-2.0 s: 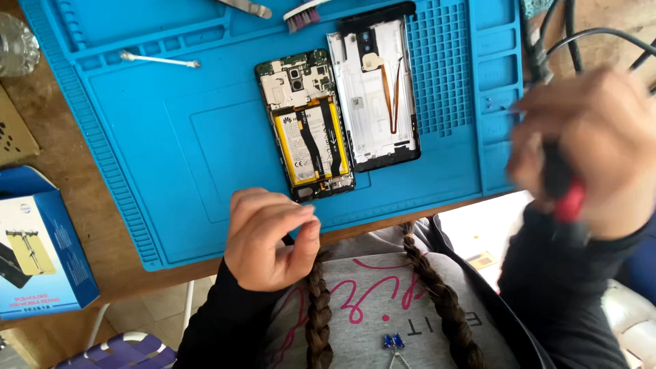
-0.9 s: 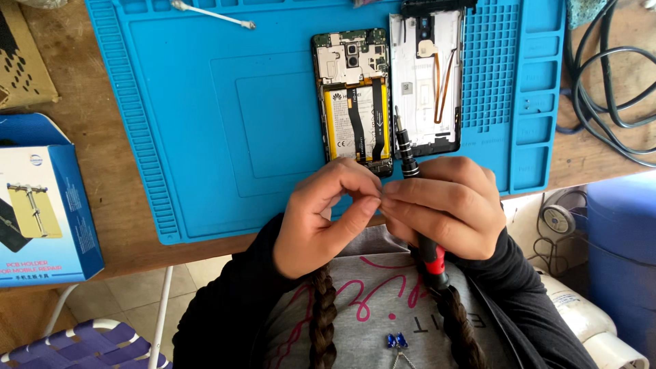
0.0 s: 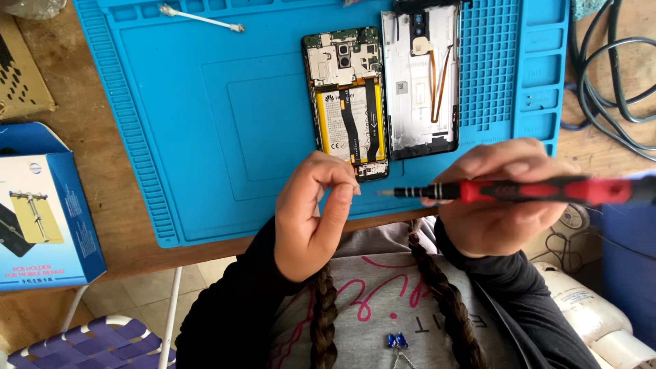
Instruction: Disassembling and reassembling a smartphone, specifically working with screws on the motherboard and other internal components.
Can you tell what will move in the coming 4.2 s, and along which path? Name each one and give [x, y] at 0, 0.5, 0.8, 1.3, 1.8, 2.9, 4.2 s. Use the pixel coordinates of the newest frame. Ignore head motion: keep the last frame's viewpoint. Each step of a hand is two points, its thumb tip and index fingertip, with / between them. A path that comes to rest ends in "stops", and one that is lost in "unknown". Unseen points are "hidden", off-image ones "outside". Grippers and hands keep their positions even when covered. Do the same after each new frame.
red and black precision screwdriver: [523, 191] [461, 215] [461, 211] [469, 211] [479, 202] stops
tiny screw: hidden [344, 183] [345, 181] [349, 180] [360, 182] stops
left hand: [343, 184]/[351, 189] [332, 177]/[341, 178] [333, 179]/[344, 179] [339, 181]/[349, 178] [342, 182]/[355, 179] [347, 182]/[361, 180] [348, 182]/[360, 177]
right hand: [534, 206]/[515, 179] [471, 223]/[491, 209] [468, 221]/[489, 207] [469, 220]/[495, 205] [474, 222]/[499, 187] [483, 223]/[501, 186] [484, 219]/[499, 187]

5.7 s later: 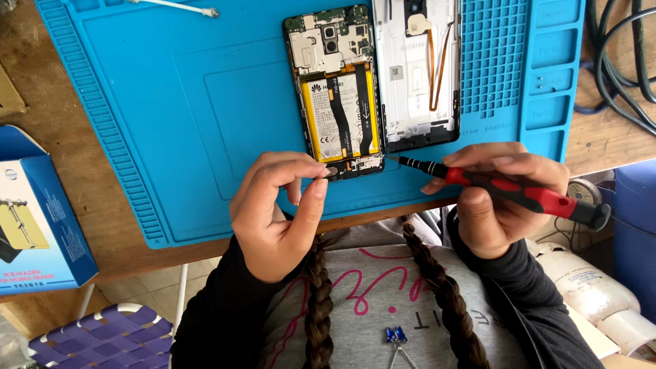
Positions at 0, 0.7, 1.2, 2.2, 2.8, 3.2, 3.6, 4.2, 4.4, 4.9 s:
red and black precision screwdriver: [492, 184] [489, 186] [488, 187] [465, 190] [443, 195] [448, 184] [465, 196] [464, 198] [464, 200] [456, 191]
left hand: [318, 178]/[319, 173] [318, 180]/[317, 175] [319, 181]/[317, 176] [349, 189]/[355, 183] [481, 237]/[504, 220] [506, 229]/[530, 216] [519, 237]/[543, 224] [518, 238]/[533, 223] [514, 229]/[530, 216] [505, 224]/[525, 213]
right hand: [476, 192]/[507, 168] [473, 194]/[504, 170] [470, 193]/[501, 170] [418, 186]/[421, 166] [419, 185]/[409, 177] [458, 162]/[451, 169] [440, 170]/[455, 158] [459, 177]/[448, 159] [458, 190]/[459, 122] [461, 166]/[432, 124]

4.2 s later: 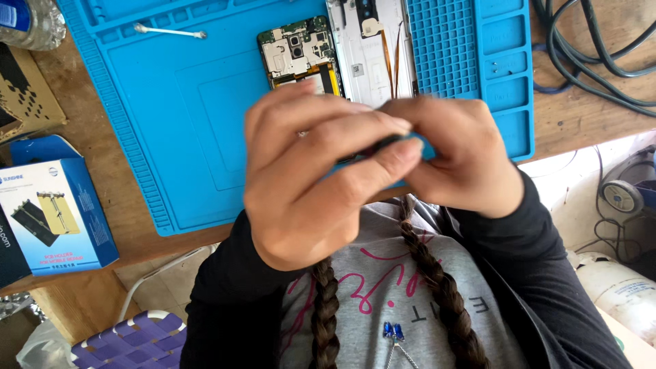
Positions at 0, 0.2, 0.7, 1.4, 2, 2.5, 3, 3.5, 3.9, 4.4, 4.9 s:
red and black precision screwdriver: [381, 147] [372, 143] [376, 142] [369, 142] [377, 147] [364, 140] [350, 117] [354, 127] [349, 120] [375, 113] [374, 108]
left hand: [388, 154]/[415, 149] [385, 148]/[406, 140] [376, 143]/[403, 139] [362, 146]/[397, 147] [365, 153]/[399, 153] [357, 142]/[389, 143] [349, 124]/[374, 122] [371, 108]/[342, 133] [342, 79]/[344, 113] [372, 113]/[360, 138] [365, 110]/[366, 135]
right hand: [394, 139]/[385, 125] [381, 143]/[379, 86] [401, 132]/[367, 95] [377, 136]/[369, 88] [366, 140]/[363, 121] [364, 138]/[391, 125] [354, 130]/[367, 120] [363, 138]/[363, 96] [354, 127]/[356, 124] [359, 132]/[382, 121] [347, 146]/[391, 110]

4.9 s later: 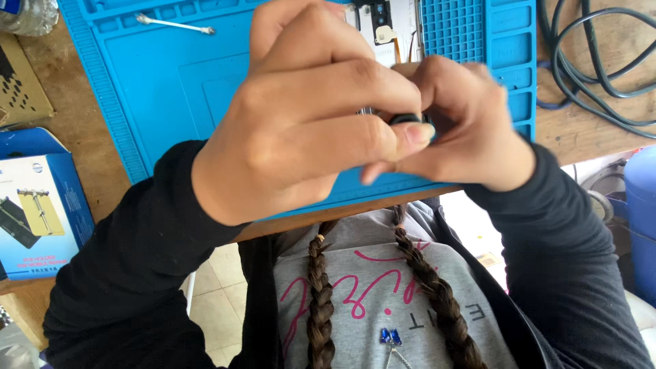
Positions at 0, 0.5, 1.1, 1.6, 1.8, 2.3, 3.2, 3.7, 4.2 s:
red and black precision screwdriver: [404, 121] [400, 107] [396, 115] [383, 134] [382, 140] [390, 144] [406, 127] [576, 97] [418, 157]
left hand: [412, 127]/[404, 150] [417, 110]/[376, 141] [389, 92]/[389, 133] [403, 113]/[386, 136] [406, 123]/[395, 142] [411, 140]/[399, 152] [410, 127]/[408, 161] [348, 187]/[361, 63] [337, 175]/[337, 92]
right hand: [365, 157]/[413, 123] [364, 168]/[406, 111] [365, 162]/[409, 97] [365, 160]/[419, 122] [372, 163]/[406, 124] [367, 179]/[414, 114] [366, 175]/[412, 116] [614, 110]/[567, 75] [387, 160]/[402, 157]

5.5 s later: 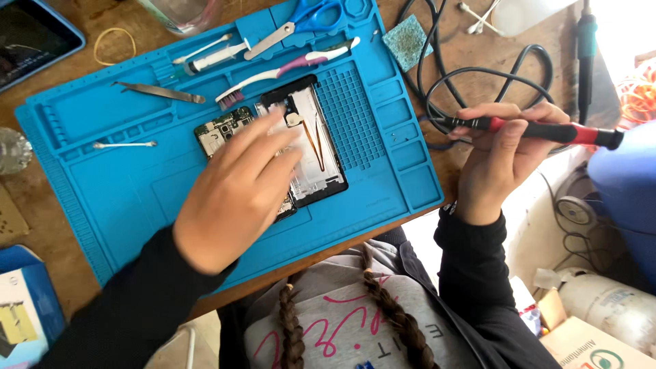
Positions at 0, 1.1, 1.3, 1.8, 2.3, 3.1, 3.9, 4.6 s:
red and black precision screwdriver: [528, 129] [533, 129] [531, 129] [527, 126] [531, 128] [516, 141] [347, 209] [329, 250]
left hand: [294, 168]/[301, 154] [395, 117]/[395, 123] [385, 126]/[379, 129] [382, 116]/[374, 134] [396, 113]/[385, 131] [274, 199]/[281, 212] [238, 208]/[240, 201] [241, 227]/[235, 217]
right hand: [520, 119]/[525, 119] [518, 125]/[518, 122] [515, 124]/[516, 122] [513, 122]/[513, 121] [512, 123]/[513, 122] [516, 131]/[518, 125] [324, 210]/[342, 195] [323, 257]/[329, 244]

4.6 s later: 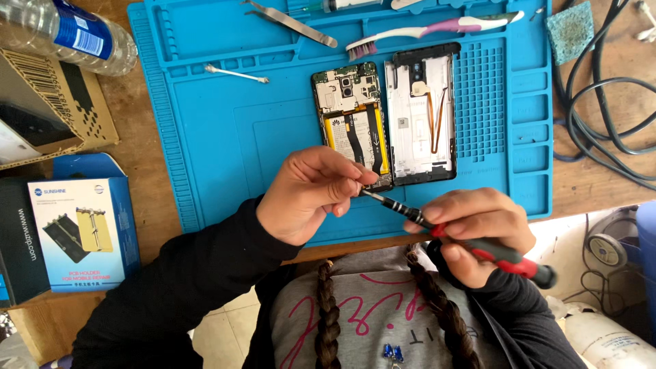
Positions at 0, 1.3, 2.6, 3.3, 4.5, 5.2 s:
red and black precision screwdriver: [458, 237] [456, 220] [462, 216] [488, 203] [461, 233] [460, 238]
tiny screw: [362, 190] [358, 178] [357, 181] [396, 162] [381, 191] [377, 185]
left hand: [357, 188]/[354, 177] [355, 182]/[352, 175] [359, 187]/[359, 177] [335, 199]/[334, 194] stops
right hand: [451, 243]/[456, 231] [440, 234]/[481, 219] [480, 236]/[477, 217] [483, 215]/[511, 201] [446, 237]/[466, 231] [440, 240]/[461, 240]

